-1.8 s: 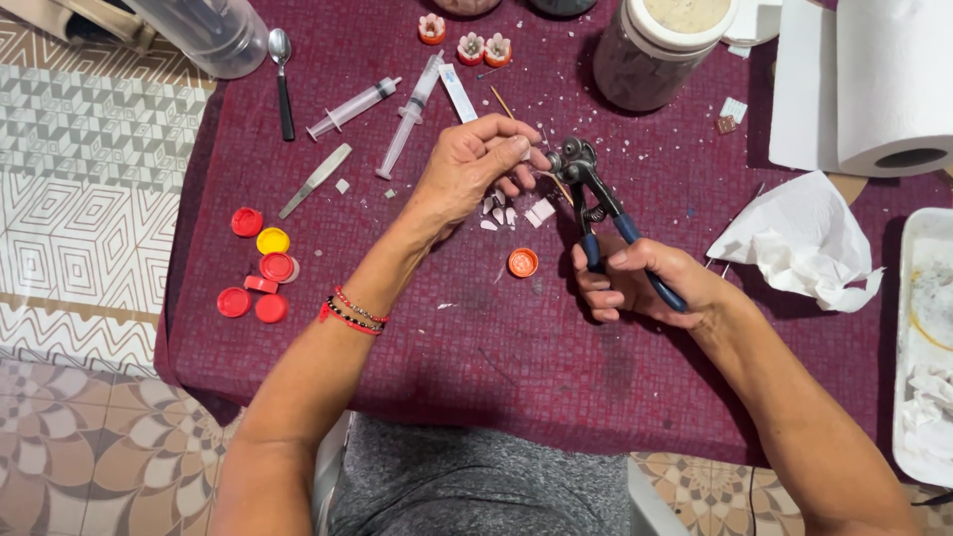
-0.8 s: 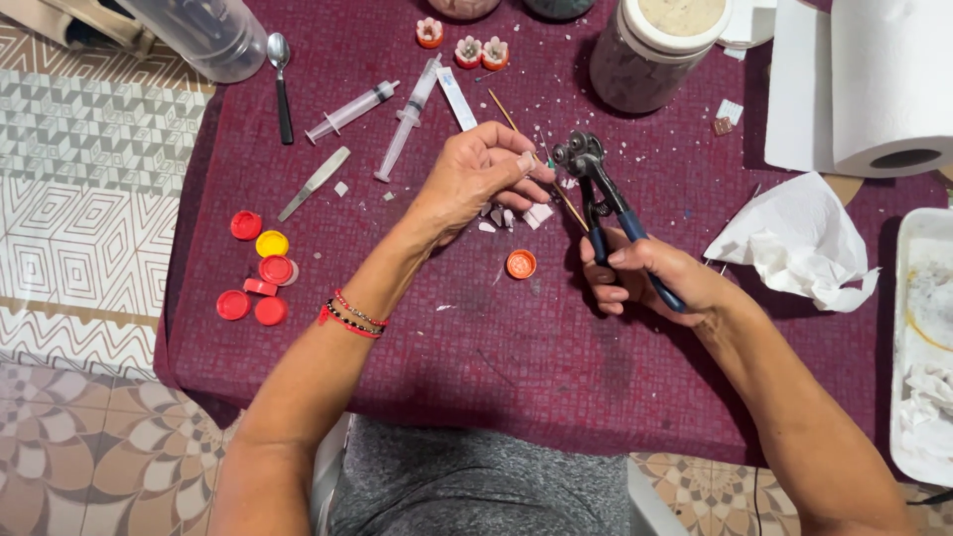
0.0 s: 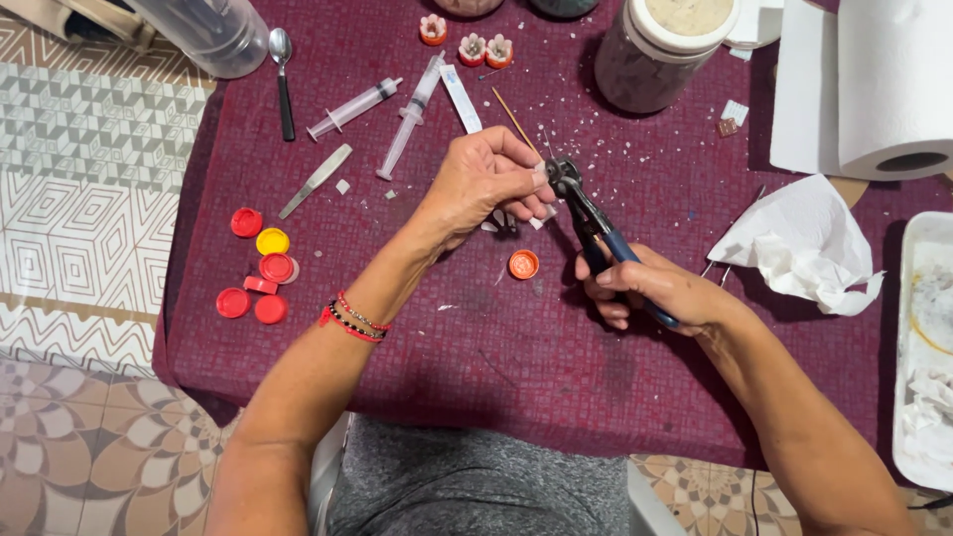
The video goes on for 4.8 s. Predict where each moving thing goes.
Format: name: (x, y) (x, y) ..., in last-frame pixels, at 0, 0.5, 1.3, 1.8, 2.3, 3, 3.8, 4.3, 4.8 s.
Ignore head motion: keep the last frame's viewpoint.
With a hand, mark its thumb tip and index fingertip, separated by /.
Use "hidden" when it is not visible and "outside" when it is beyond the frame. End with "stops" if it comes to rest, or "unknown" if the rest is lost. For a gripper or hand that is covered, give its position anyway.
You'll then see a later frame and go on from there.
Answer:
blue-handled mosaic tile nippers: (596, 228) (595, 228) (593, 229) (594, 227) (592, 229) (590, 229) (608, 211) (602, 214) (600, 216)
left hand: (546, 179)/(541, 164) (546, 185)/(541, 168) (540, 185)/(537, 169) (546, 187)/(538, 170) (544, 188)/(539, 172) (545, 186)/(539, 171) (542, 176)/(541, 155) (527, 152)/(542, 152) (538, 160)/(542, 153)
right hand: (600, 286)/(588, 284) (595, 291)/(586, 290) (589, 288)/(599, 294) (599, 293)/(575, 282) (593, 295)/(579, 289) (588, 296)/(582, 289) (609, 267)/(592, 262) (605, 273)/(581, 264) (604, 276)/(580, 266)

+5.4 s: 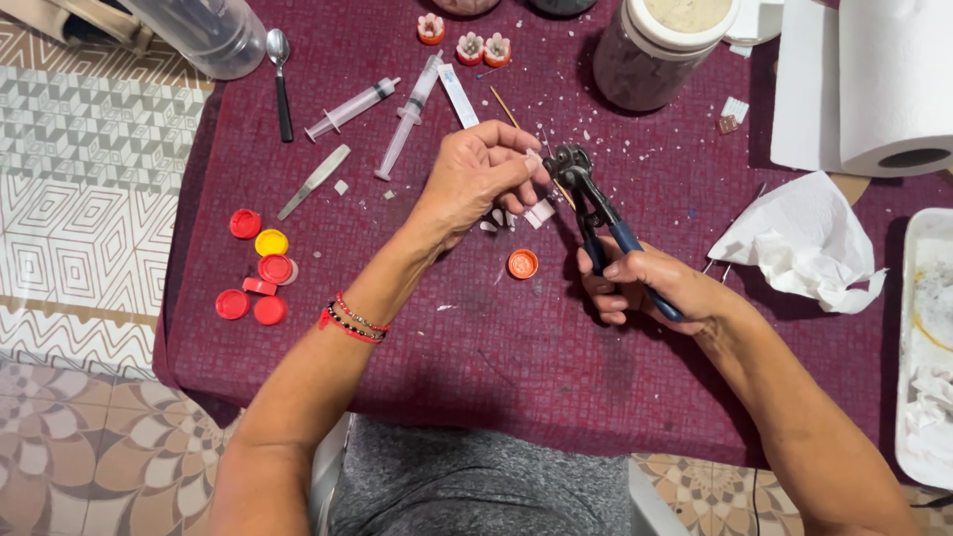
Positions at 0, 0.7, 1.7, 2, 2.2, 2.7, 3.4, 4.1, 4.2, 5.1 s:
right hand: (605, 280)/(582, 268) (606, 289)/(584, 280) (603, 290)/(574, 279) (600, 289)/(574, 277) (597, 289)/(574, 278) (594, 291)/(582, 287) (593, 294)/(583, 290) (586, 294)/(587, 293) (586, 289)/(586, 290) (600, 292)/(573, 283)

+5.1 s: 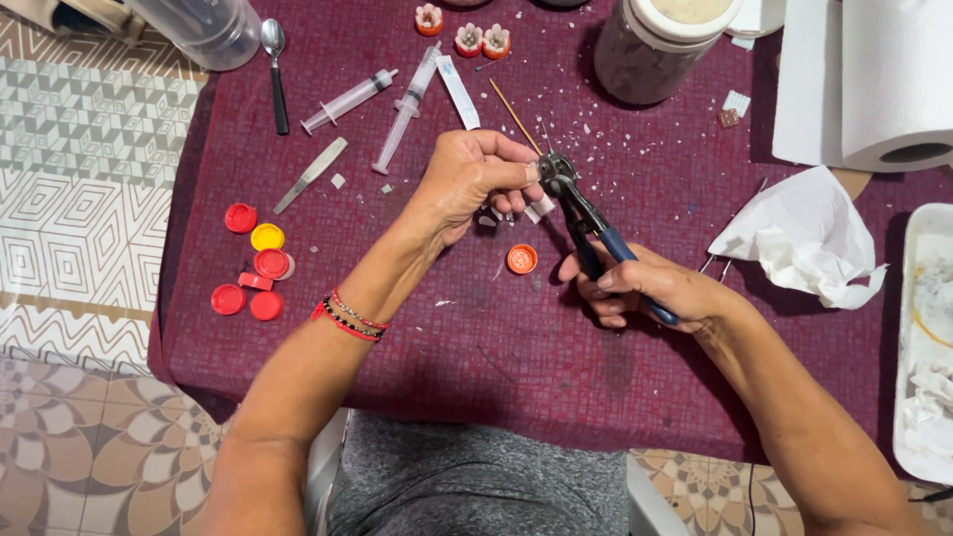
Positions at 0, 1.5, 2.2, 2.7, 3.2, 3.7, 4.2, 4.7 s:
right hand: (600, 288)/(573, 279) (605, 278)/(574, 271) (598, 286)/(577, 279) (603, 288)/(576, 281) (601, 290)/(577, 283) (589, 285)/(588, 288) (615, 258)/(580, 259) (609, 279)/(576, 273)

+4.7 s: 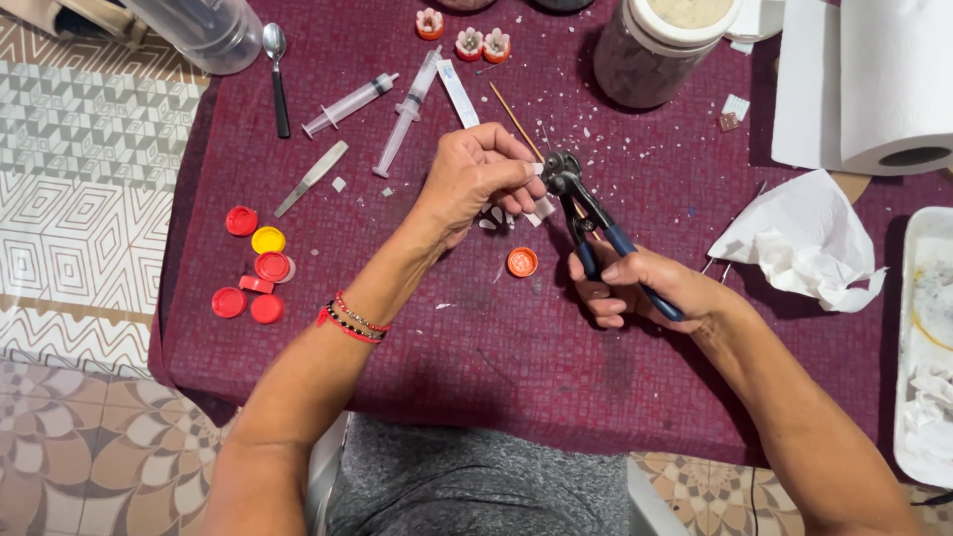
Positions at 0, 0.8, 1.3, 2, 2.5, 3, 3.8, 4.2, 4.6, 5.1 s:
small pale pink mosaic tile piece: (538, 168) (539, 173) (535, 174) (534, 175) (535, 164) (530, 145) (540, 163) stops
left hand: (533, 172)/(534, 159) (533, 177)/(533, 168) (533, 177)/(531, 167) (531, 178)/(531, 169) (529, 168)/(537, 142) (534, 162)/(532, 128) (535, 175)/(537, 154) stops
right hand: (609, 282)/(577, 276) (615, 301)/(571, 283) (602, 298)/(574, 287) (592, 291)/(580, 291) (617, 283)/(574, 282) (619, 272)/(577, 272) (611, 287)/(576, 277) (600, 290)/(576, 282) (592, 287)/(574, 282) (586, 288)/(572, 283)

